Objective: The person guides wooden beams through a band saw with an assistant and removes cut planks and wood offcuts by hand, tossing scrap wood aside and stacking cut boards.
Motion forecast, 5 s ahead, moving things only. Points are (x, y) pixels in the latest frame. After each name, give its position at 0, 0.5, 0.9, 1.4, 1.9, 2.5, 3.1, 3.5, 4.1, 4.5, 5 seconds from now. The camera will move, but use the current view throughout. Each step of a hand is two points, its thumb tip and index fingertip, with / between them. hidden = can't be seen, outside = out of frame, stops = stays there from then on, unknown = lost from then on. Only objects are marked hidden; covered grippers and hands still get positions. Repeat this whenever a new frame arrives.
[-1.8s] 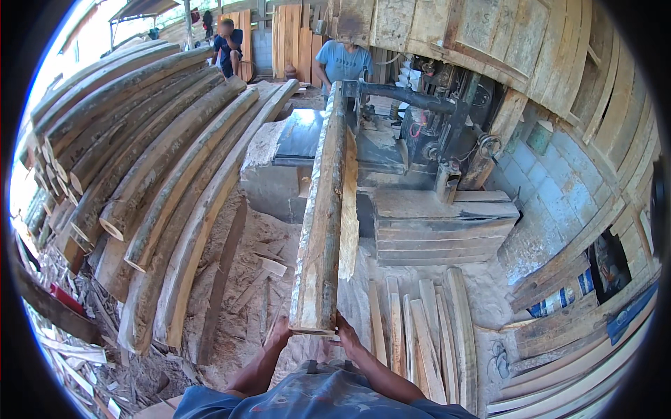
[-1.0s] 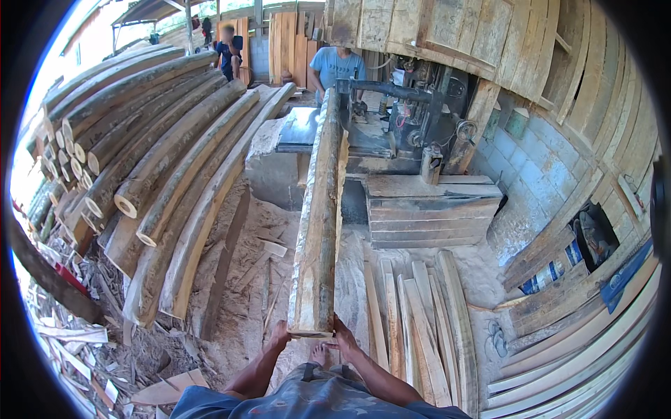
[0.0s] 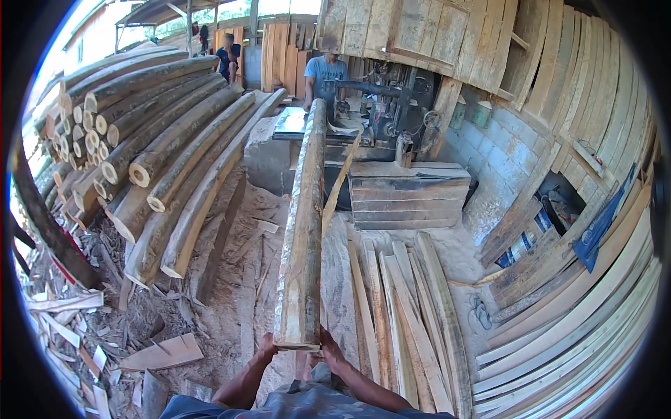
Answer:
long partly squared log: (305, 222) (302, 274) (307, 261) (309, 211) (305, 212) (301, 226) (294, 250) (299, 246) (315, 172) (323, 136) (320, 124)
thin tapered wood offcut: (340, 183) (340, 183) (340, 183) (340, 183) (340, 183) (340, 183) (340, 183) (340, 183) (340, 183) (340, 183) (357, 256)
left hand: (280, 347)/(279, 341) (276, 394)/(277, 390) (292, 386)/(294, 383) (285, 332)/(287, 330) (281, 330)/(284, 327) (276, 344)/(279, 340) (273, 365)/(276, 359) (287, 381)/(291, 379) (295, 283)/(296, 287) (264, 206)/(263, 214) (267, 211)/(269, 220)
right hand: (323, 330)/(319, 328) (316, 385)/(315, 378) (325, 370)/(315, 363) (319, 312)/(311, 308) (314, 312)/(309, 310) (313, 327)/(308, 326) (309, 351)/(301, 350) (322, 369)/(310, 370) (332, 251)/(321, 259) (330, 169)/(346, 164) (350, 258)/(358, 265)

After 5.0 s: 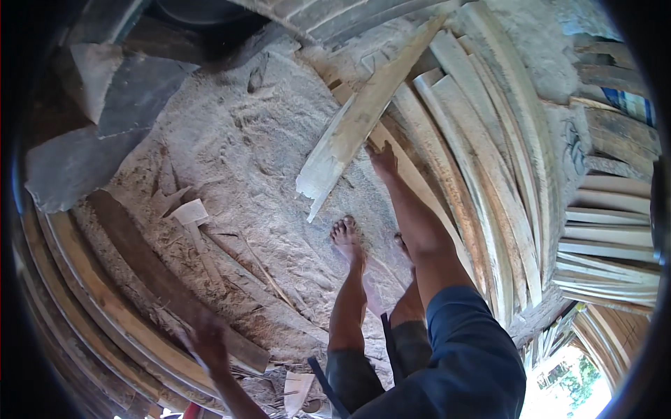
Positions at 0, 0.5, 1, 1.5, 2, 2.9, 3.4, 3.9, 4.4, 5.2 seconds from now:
thin tapered wood offcut: (364, 113) (320, 264) outside hidden hidden hidden hidden hidden hidden hidden
left hand: (181, 338)/(193, 318) (329, 400)/(331, 385) outside outside (316, 387)/(322, 375) (136, 325)/(155, 303) (92, 341)/(101, 300) outside/(130, 397) outside outside
right hand: (361, 145)/(382, 140) (341, 266)/(342, 245) outside (426, 359)/(426, 346) outside (75, 261)/(111, 203) unknown

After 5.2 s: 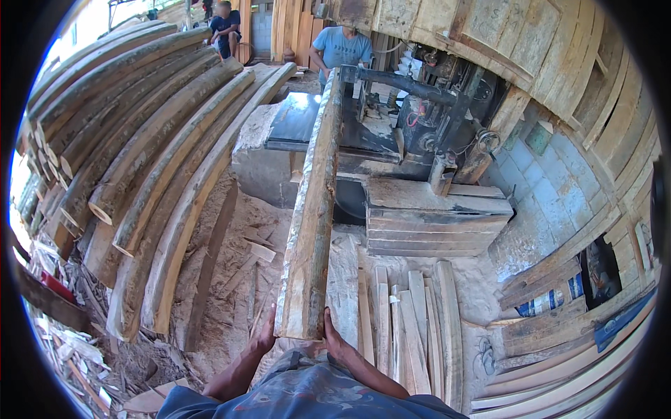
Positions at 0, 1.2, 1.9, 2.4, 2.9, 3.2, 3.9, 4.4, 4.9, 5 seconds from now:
long partly squared log: (317, 199) (301, 319) (300, 398) outside outside (314, 311) (312, 148) (339, 92) stops
pale flat wood offcut: hidden hidden hidden (342, 243) (342, 243) (342, 243) (349, 194) (334, 243) (112, 403) hidden
left hand: (289, 327)/(281, 301) (269, 403)/(276, 387) outside outside outside (265, 392)/(290, 386) (241, 198)/(241, 204) (309, 416)/outside outside outside
right hand: (332, 315)/(321, 314) (324, 400)/(314, 389) outside outside outside (319, 417)/(329, 389) (348, 206)/(361, 207) (364, 213)/(363, 221) (199, 406)/(198, 412) unknown

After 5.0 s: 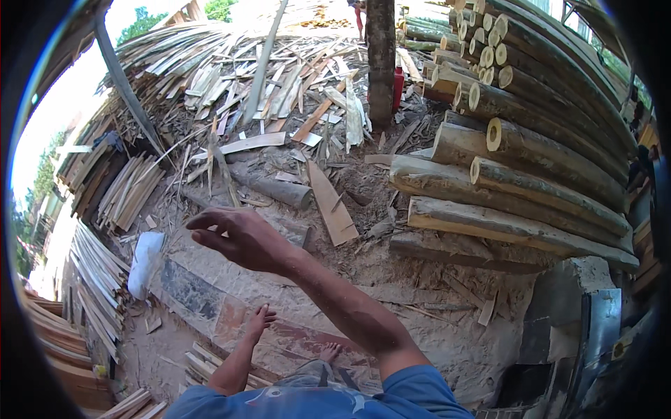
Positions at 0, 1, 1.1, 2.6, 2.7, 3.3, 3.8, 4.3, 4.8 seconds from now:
long partly squared log: (619, 333) (619, 333) (619, 333) (596, 359) (592, 367) (587, 372) (574, 379) (548, 388) (522, 403)
long bark-edged wood slab: hidden hidden hidden (587, 351) (584, 358) (578, 360) (573, 367) (547, 372) (525, 390)
left hand: (272, 310)/(275, 311) (431, 368)/(425, 363) (428, 369)/(422, 365) (573, 344)/(560, 336) (568, 346)/(554, 341) (541, 355)/(530, 372) (522, 362)/(512, 384) (480, 362)/(470, 384) (440, 374)/(431, 395)
right hand: (215, 238)/(211, 229) outside outside unknown

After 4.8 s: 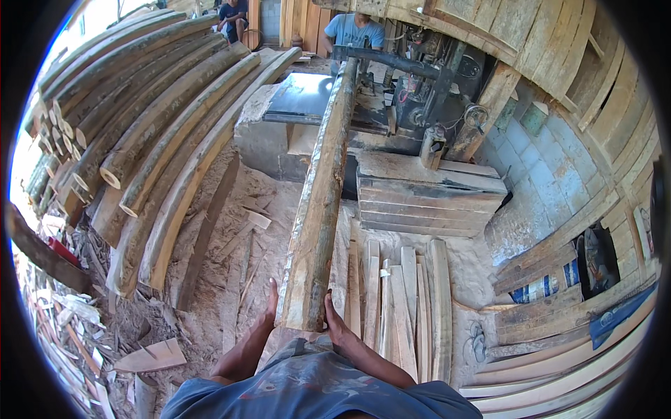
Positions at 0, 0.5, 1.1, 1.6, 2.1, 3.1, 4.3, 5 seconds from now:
long partly squared log: (324, 189) (313, 247) (310, 311) (293, 377) (282, 418) (301, 156) (291, 117) (291, 117)
long bark-edged wood slab: (309, 189) (295, 251) (289, 323) (271, 394) (255, 410) (244, 220) hidden hidden
left hand: (273, 280)/(304, 285) (263, 336)/(293, 336) (260, 384)/(289, 382) outside outside (211, 360)/(218, 368) unknown
right hand: (333, 294)/(326, 291) (324, 357)/(321, 347) (319, 413)/(321, 393) outside outside (318, 216)/(306, 220) outside (336, 372)/(340, 373)

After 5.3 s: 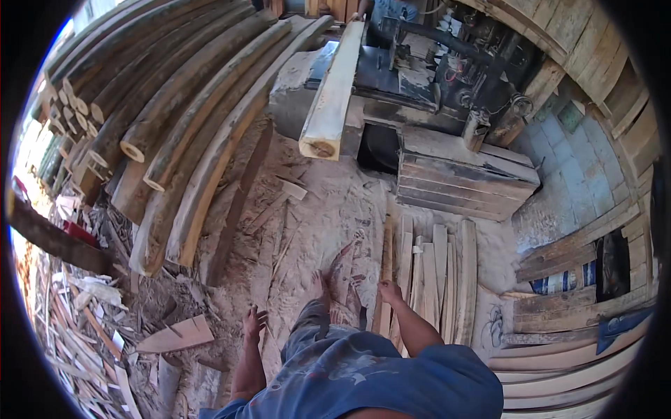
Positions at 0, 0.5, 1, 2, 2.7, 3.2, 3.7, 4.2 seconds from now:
long partly squared log: (334, 89) (334, 89) (345, 68) (386, 42) stops
blue-tipped stick: hidden (479, 130) (477, 125) (418, 77) (375, 58) (450, 150) (485, 150) (484, 142)
left hand: (255, 308)/(257, 308) (302, 184)/(292, 173) (303, 153)/(303, 160) (341, 76)/(354, 82) (279, 211)/(281, 227) (332, 199)/(333, 209) unknown
right hand: (376, 286)/(377, 286) (393, 224)/(391, 227) (472, 138)/(478, 136) (419, 102)/(420, 103) (374, 75)/(381, 72) (443, 170)/(453, 167) (485, 145)/(493, 145) (390, 196)/(390, 199)

